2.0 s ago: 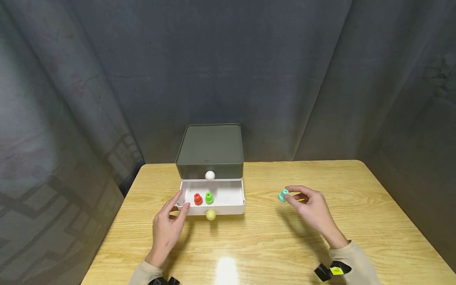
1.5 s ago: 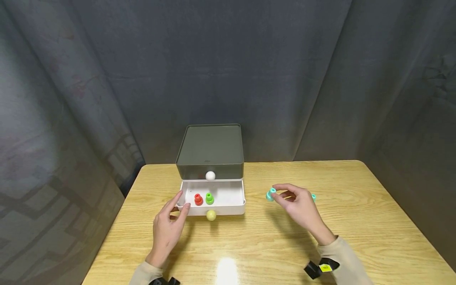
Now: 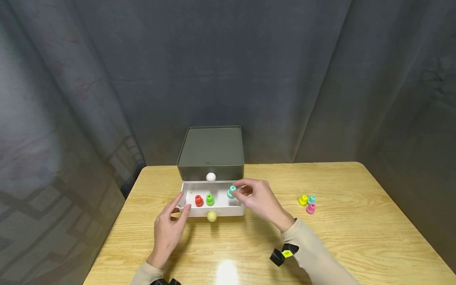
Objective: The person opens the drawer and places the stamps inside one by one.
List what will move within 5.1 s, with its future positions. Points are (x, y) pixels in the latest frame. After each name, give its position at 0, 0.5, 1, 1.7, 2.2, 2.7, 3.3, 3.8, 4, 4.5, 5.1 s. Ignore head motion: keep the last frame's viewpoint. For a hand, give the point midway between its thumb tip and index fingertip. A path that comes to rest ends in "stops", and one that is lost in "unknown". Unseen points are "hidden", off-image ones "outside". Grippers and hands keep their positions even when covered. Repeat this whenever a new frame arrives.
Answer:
teal stamp: (232, 192) (219, 199) (219, 199) (222, 194) (222, 194) (222, 194) (222, 194) (222, 194) (222, 194) (222, 194) hidden
white drawer with yellow-green knob: (212, 200) (212, 200) (212, 200) (212, 200) (212, 200) (212, 200) (212, 200) (212, 198) (212, 196) (213, 192) (214, 187)
left hand: (186, 201) (187, 201) (187, 201) (186, 201) (185, 201) (199, 211) (213, 221) (214, 217) (215, 213) (215, 203) (216, 196)
right hand: (234, 193) (221, 199) (220, 199) (225, 194) (256, 189) (282, 196) (295, 208) (295, 216) stops

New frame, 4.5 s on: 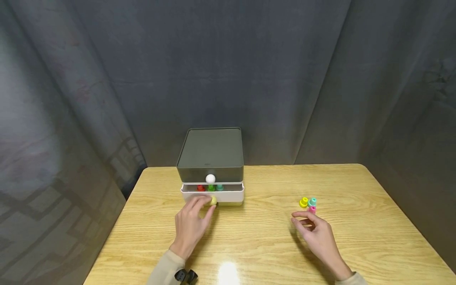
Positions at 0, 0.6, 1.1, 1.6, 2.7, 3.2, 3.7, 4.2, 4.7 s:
olive green drawer with dark knob: (217, 203) (217, 203) (217, 203) (215, 201) (214, 208) (213, 213) stops
left hand: (215, 205) (215, 198) (216, 205) (217, 206) (216, 221) (215, 231) (207, 227) (191, 216) (190, 216)
right hand: (296, 220) (297, 220) (299, 220) (302, 222) (312, 212) (316, 207) (321, 208) (317, 209) (316, 209)

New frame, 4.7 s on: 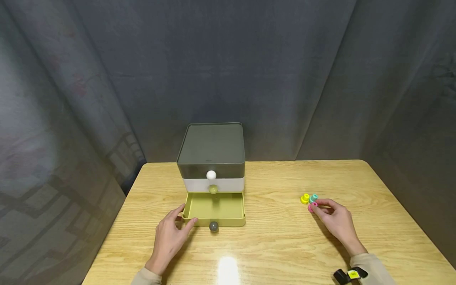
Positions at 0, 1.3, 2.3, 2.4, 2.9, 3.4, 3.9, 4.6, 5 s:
pink stamp: (312, 207) (306, 204) (282, 201) (279, 201) (264, 200) (241, 202) (224, 204) (210, 208) (207, 209)
right hand: (317, 206) (311, 202) (287, 200) (284, 199) (267, 200) (242, 202) (225, 204) (209, 207) (206, 210)

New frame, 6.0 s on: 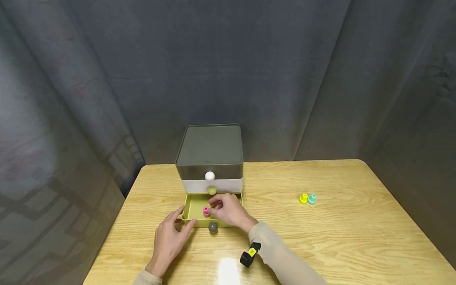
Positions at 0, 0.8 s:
right hand: (209, 209) (226, 203)

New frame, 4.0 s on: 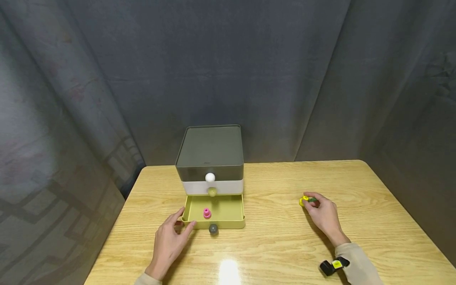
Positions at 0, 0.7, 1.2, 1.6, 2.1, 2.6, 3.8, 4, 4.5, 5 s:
yellow stamp: (304, 200) (298, 201) (292, 202) (287, 204) (275, 205) (257, 204) (221, 208) (219, 209) (216, 211) (216, 212)
right hand: (308, 200) (303, 199) (298, 201) (291, 202) (277, 204) (260, 203) (222, 208) (220, 209) (216, 213) (215, 214)

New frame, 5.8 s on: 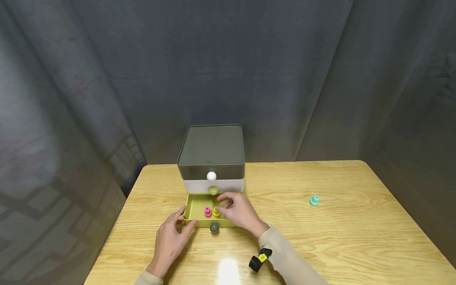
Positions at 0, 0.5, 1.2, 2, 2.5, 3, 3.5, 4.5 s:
right hand: (218, 208) (234, 202) (257, 199) (284, 197) (299, 195) (315, 194) (318, 198) (320, 198)

